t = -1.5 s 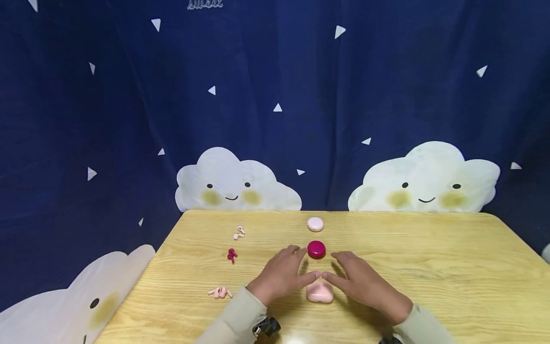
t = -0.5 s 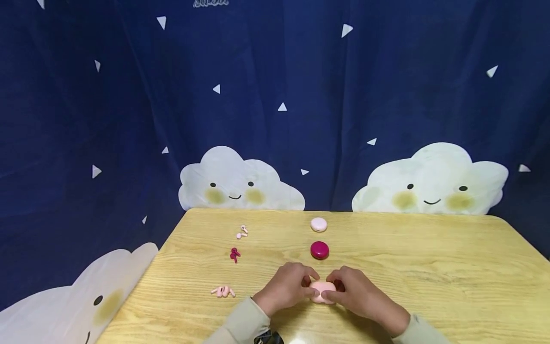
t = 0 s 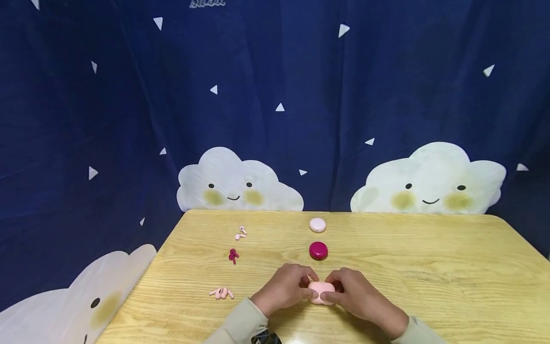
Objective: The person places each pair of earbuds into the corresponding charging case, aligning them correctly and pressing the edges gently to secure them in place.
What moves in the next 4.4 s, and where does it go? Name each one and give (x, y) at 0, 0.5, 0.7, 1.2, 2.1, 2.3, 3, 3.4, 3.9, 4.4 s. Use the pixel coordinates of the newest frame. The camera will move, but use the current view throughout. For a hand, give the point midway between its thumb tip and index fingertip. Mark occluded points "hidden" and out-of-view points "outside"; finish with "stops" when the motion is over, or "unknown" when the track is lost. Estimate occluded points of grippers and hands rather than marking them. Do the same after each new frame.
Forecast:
pink rectangular charging case: (321, 292) (322, 292) (322, 293) (322, 292) (321, 285) (321, 283) (320, 279) stops
left hand: (319, 288) (319, 290) (320, 290) (320, 291) (319, 282) (320, 279) (318, 273) stops
right hand: (325, 292) (325, 290) (326, 291) (326, 292) (328, 282) (329, 280) (331, 274) (330, 275) stops

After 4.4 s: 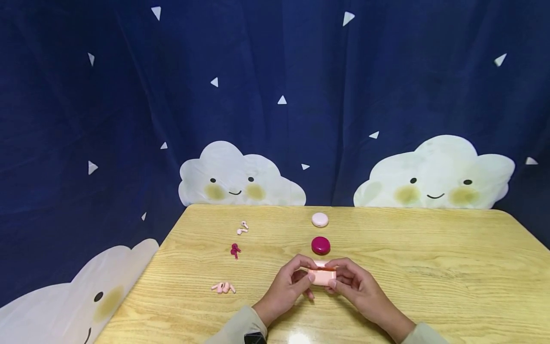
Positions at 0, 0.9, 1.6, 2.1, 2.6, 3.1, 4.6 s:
left hand: (319, 271) (318, 267) (319, 270) (319, 269) (282, 251) (235, 269) (223, 289)

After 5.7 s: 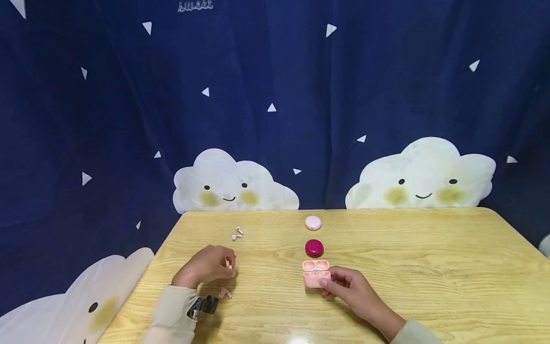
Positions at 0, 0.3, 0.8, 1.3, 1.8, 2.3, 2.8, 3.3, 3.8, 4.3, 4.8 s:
pink earbud: (229, 265) (242, 250) (265, 245) (290, 244) (306, 252) (308, 260) (309, 266) (309, 269) (310, 272) stops
left hand: (235, 271) (250, 256) (271, 248) (295, 247) (309, 255) (312, 258) (312, 265) (310, 268) (310, 271) stops

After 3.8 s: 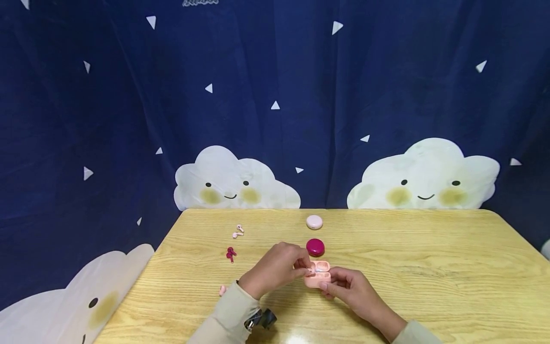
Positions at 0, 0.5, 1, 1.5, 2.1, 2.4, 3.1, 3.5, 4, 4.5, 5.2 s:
left hand: (312, 271) (310, 272) (309, 271) (302, 270) (266, 279) (249, 278) (230, 284) (227, 287) stops

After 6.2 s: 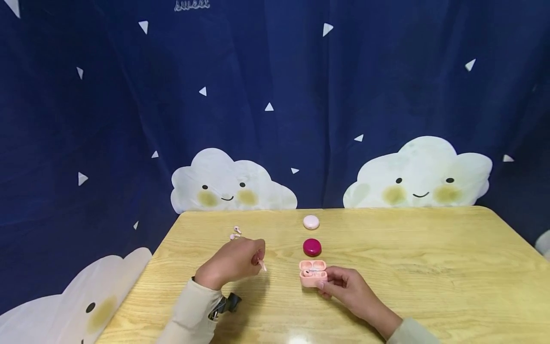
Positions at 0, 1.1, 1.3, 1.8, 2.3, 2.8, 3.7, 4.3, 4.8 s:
pink earbud: (261, 264) (306, 257) (313, 259) (317, 264) (319, 268) (321, 271) stops
left hand: (261, 262) (309, 256) (315, 260) (319, 265) (320, 269) (323, 273) stops

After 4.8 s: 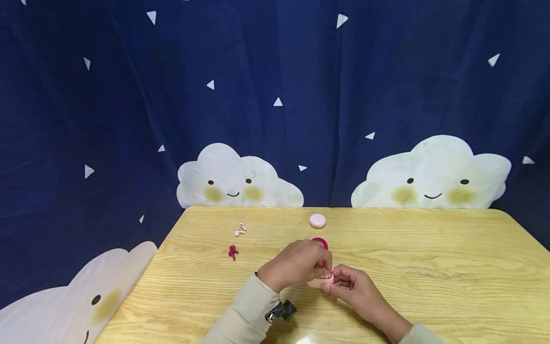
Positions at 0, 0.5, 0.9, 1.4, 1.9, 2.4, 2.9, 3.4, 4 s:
left hand: (330, 274) (328, 270) (323, 270) (304, 272) (304, 269) (306, 272) (308, 274) (313, 279) (314, 278)
right hand: (328, 284) (328, 284) (328, 284) (327, 283) (327, 282) (327, 282) (328, 282) (328, 283) (329, 272)

